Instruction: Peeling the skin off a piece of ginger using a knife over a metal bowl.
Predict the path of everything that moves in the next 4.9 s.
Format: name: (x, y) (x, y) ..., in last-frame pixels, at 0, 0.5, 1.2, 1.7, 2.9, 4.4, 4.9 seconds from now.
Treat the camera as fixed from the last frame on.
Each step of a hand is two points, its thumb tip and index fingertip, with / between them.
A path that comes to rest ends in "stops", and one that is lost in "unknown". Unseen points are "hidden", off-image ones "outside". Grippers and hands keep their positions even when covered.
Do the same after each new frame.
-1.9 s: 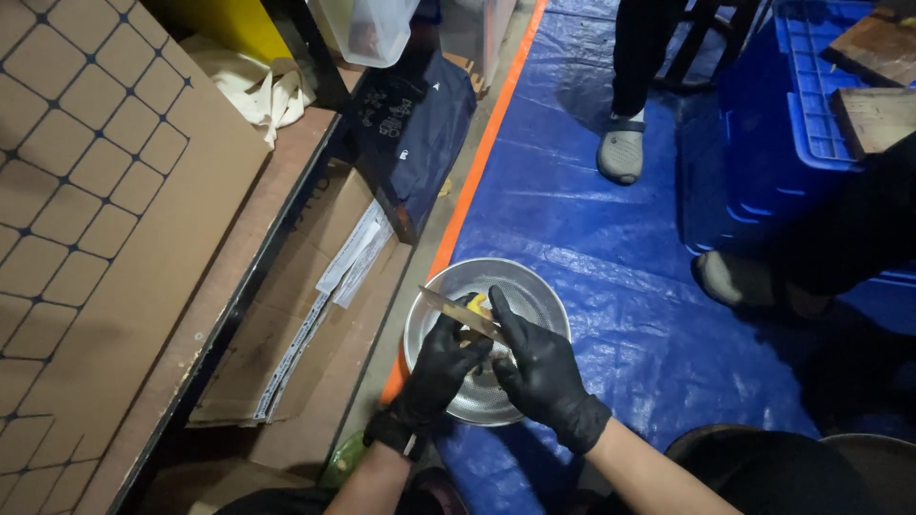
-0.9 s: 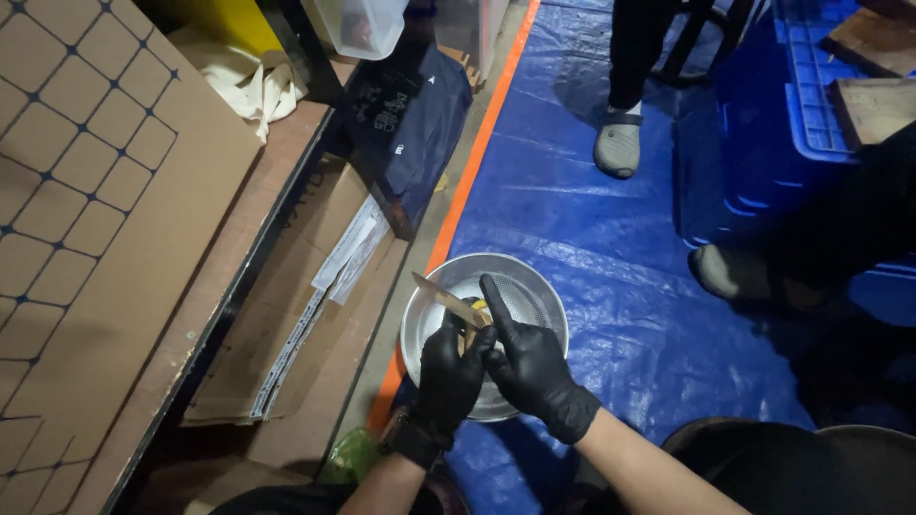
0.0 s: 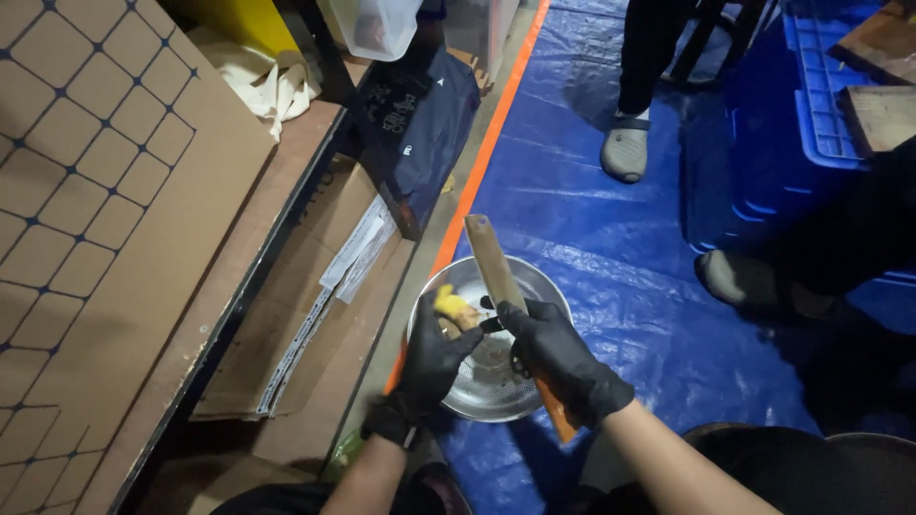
knife with orange wooden handle: (508, 302) (489, 309) (496, 302) (498, 306) (492, 306) (500, 305) (509, 299)
partly peeled piece of ginger: (457, 309) (459, 315) (466, 326) (468, 329) (467, 314) (466, 310) (476, 320)
left hand: (481, 330)/(448, 285) (486, 322)/(462, 293) (501, 327)/(488, 311) (505, 329)/(484, 327) (490, 324)/(478, 308) (446, 289)/(461, 306) (461, 298)/(470, 311)
right hand: (490, 301)/(484, 312) (479, 319)/(480, 311) (488, 322)/(480, 319) (485, 324)/(479, 340) (486, 329)/(483, 324) (500, 306)/(485, 321) (502, 311)/(492, 333)

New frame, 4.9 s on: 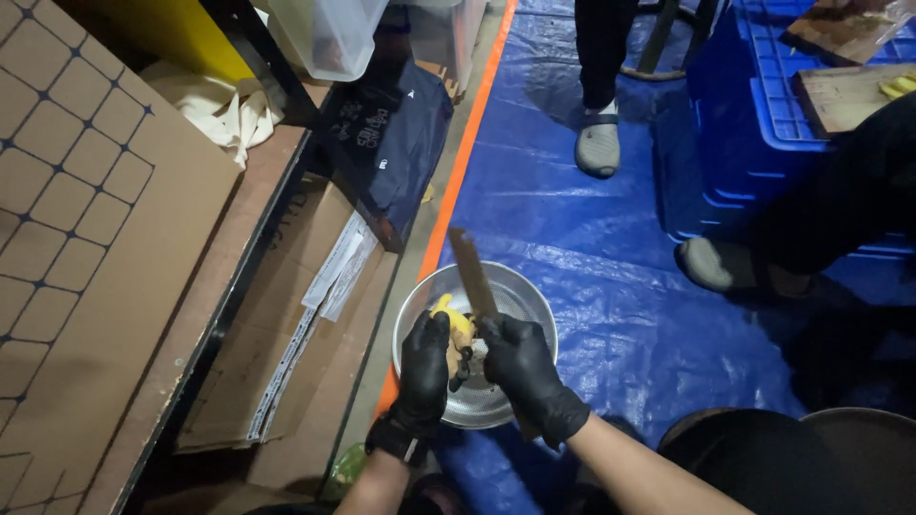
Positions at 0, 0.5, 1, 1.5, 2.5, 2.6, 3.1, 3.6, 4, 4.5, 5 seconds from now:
knife with orange wooden handle: (484, 305) (484, 304) (487, 306) (467, 316) (480, 310) (478, 310) (479, 318) (462, 341) (488, 320) (465, 320) (473, 306)
partly peeled piece of ginger: (457, 328) (462, 333) (452, 334) (445, 338) (461, 346) (461, 349) (459, 353) (442, 356) (451, 335) (450, 336) (459, 333)
left hand: (441, 307)/(450, 319) (446, 313)/(452, 326) (440, 313)/(470, 312) (447, 318)/(454, 328) (474, 350)/(476, 314) (471, 343)/(474, 314) (473, 306)/(480, 304) (460, 348)/(455, 347) (447, 339)/(431, 321) (461, 342)/(451, 314) (471, 337)/(458, 304)
right hand: (478, 317)/(470, 339) (475, 323)/(465, 335) (482, 315)/(480, 290) (467, 329)/(464, 324) (481, 324)/(464, 322) (478, 323)/(465, 305) (453, 346)/(465, 325) (457, 368)/(478, 346) (481, 371)/(498, 339) (459, 346)/(453, 303) (468, 334)/(477, 350)

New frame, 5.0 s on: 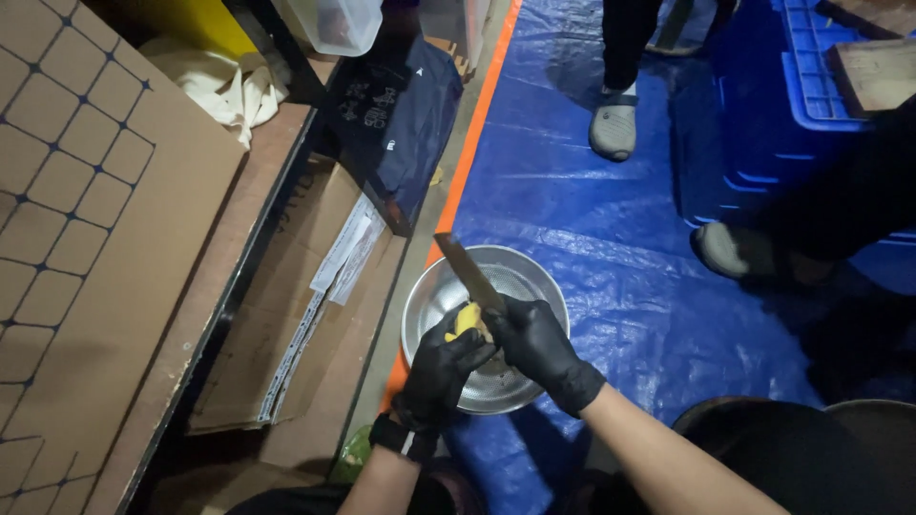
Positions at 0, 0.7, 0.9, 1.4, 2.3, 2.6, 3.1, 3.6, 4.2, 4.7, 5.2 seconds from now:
knife with orange wooden handle: (484, 293) (495, 299) (483, 301) (510, 298) (484, 314) (490, 305) (503, 296) (476, 312) (493, 290) (477, 314) (479, 311)
partly peeled piece of ginger: (468, 320) (476, 333) (472, 335) (477, 335) (469, 340) (471, 336) (471, 331) (464, 333) (463, 310) (471, 320) (473, 302)
left hand: (481, 325)/(467, 291) (494, 351)/(501, 322) (495, 345)/(486, 311) (493, 341)/(484, 315) (488, 346)/(470, 325) (487, 341)/(474, 322) (487, 341)/(474, 322) (482, 349)/(463, 303) (475, 329)/(440, 281) (490, 339)/(456, 289) (493, 331)/(463, 280)
right hand: (478, 322)/(487, 338) (490, 307)/(480, 327) (484, 317)/(480, 340) (503, 305)/(491, 286) (498, 336)/(488, 300) (497, 324)/(497, 340) (503, 314)/(495, 278) (478, 350)/(465, 325) (505, 302)/(496, 294) (489, 334)/(472, 296) (488, 328)/(479, 302)

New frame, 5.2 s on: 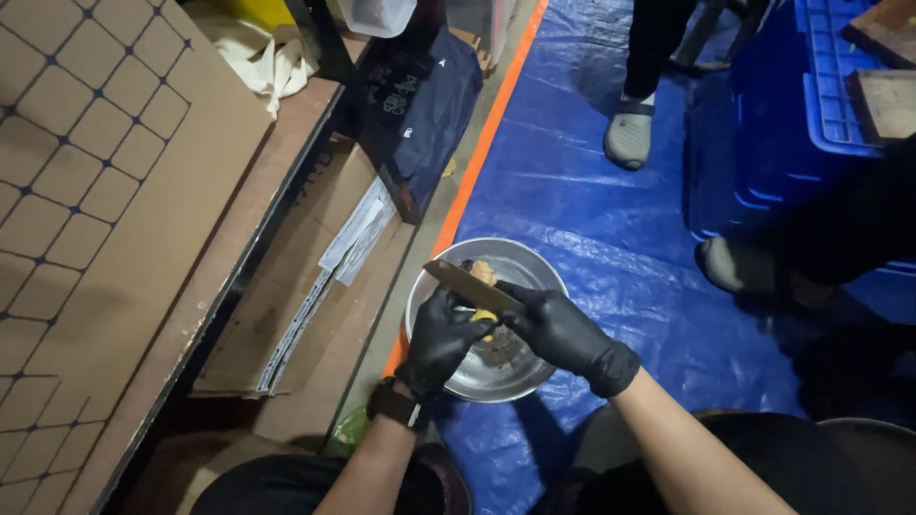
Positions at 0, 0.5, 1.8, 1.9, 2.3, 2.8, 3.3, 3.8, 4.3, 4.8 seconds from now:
knife with orange wooden handle: (491, 299) (482, 306) (525, 227) (530, 231) (532, 238) (535, 225) (619, 202) (643, 203) (605, 215) (520, 254)
partly peeled piece of ginger: (484, 290) (481, 291) (490, 235) (485, 239) (481, 254) (448, 233) (369, 202) (373, 213) (398, 220) (478, 267)
left hand: (501, 320)/(475, 268) (501, 325)/(481, 285) (497, 264)/(473, 205) (490, 266)/(465, 211) (481, 280)/(472, 234) (451, 248)/(432, 205) (375, 218)/(349, 186) (372, 215)/(357, 189) (400, 224)/(383, 195) (492, 290)/(473, 231)
right hand: (499, 316)/(490, 290) (494, 319)/(482, 290) (525, 241)/(526, 235) (519, 244)/(528, 221) (516, 261)/(514, 243) (533, 256)/(536, 221) (607, 208)/(597, 209) (620, 191)/(607, 212) (596, 228)/(597, 216) (518, 275)/(511, 240)

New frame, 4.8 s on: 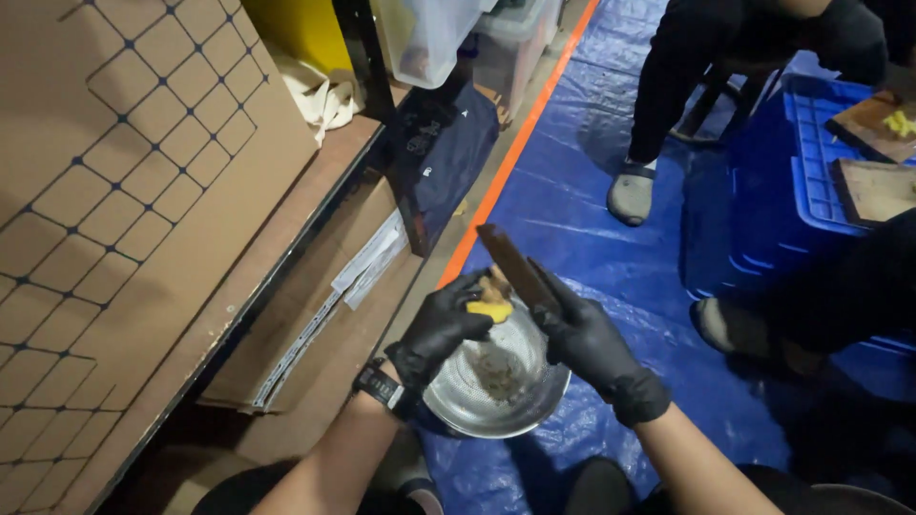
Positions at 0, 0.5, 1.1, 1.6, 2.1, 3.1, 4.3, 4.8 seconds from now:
knife with orange wooden handle: (534, 290) (515, 303) (506, 310) (515, 301) (513, 305) (529, 291) (520, 323) (525, 324)
partly peeled piece of ginger: (492, 299) (491, 326) (483, 331) (487, 328) (482, 333) (488, 313) (488, 346) (488, 348)
left hand: (505, 322)/(490, 265) (500, 339)/(488, 305) (505, 348)/(497, 305) (502, 350)/(489, 310) (496, 349)/(490, 315) (490, 326)/(482, 302) (495, 364)/(486, 334) (489, 371)/(488, 337)
right hand: (531, 310)/(526, 277) (522, 318)/(509, 272) (503, 330)/(497, 283) (517, 318)/(512, 332) (502, 314)/(499, 335) (525, 302)/(517, 323) (517, 345)/(509, 356) (519, 347)/(502, 350)

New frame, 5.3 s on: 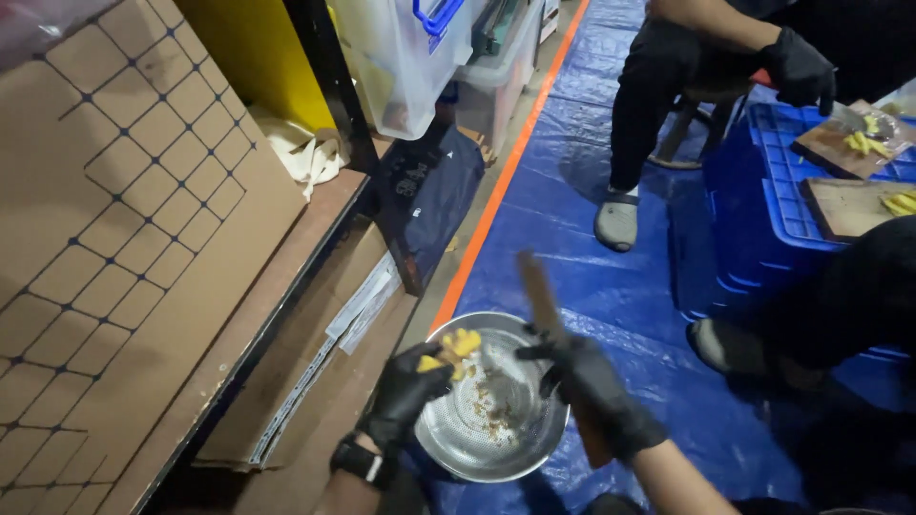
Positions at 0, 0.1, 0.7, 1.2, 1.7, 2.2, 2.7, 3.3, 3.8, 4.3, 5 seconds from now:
knife with orange wooden handle: (552, 332) (586, 318) (590, 319) (526, 348) (521, 350) (524, 358) (520, 358) (514, 355) (514, 339) (514, 343) (514, 350)
partly peeled piece of ginger: (451, 352) (431, 338) (432, 333) (487, 380) (487, 385) (488, 382) (490, 384) (477, 369) (483, 374) stops
left hand: (453, 369)/(453, 346) (436, 354)/(434, 329) (435, 344)/(437, 327) (491, 396)/(488, 364) (494, 407)/(492, 370) (493, 397)/(491, 363) (493, 394)/(496, 365) (479, 373)/(475, 346) (488, 381)/(485, 353) (488, 375)/(495, 354) (482, 373)/(491, 352)
right hand: (525, 351)/(517, 353) (568, 334)/(551, 316) (572, 329)/(560, 307) (526, 368)/(521, 404) (517, 365)/(505, 380) (519, 364)/(504, 374) (516, 375)/(501, 380) (507, 369)/(492, 363) (513, 360)/(499, 362) (513, 364)/(497, 368) (506, 366)/(490, 365)

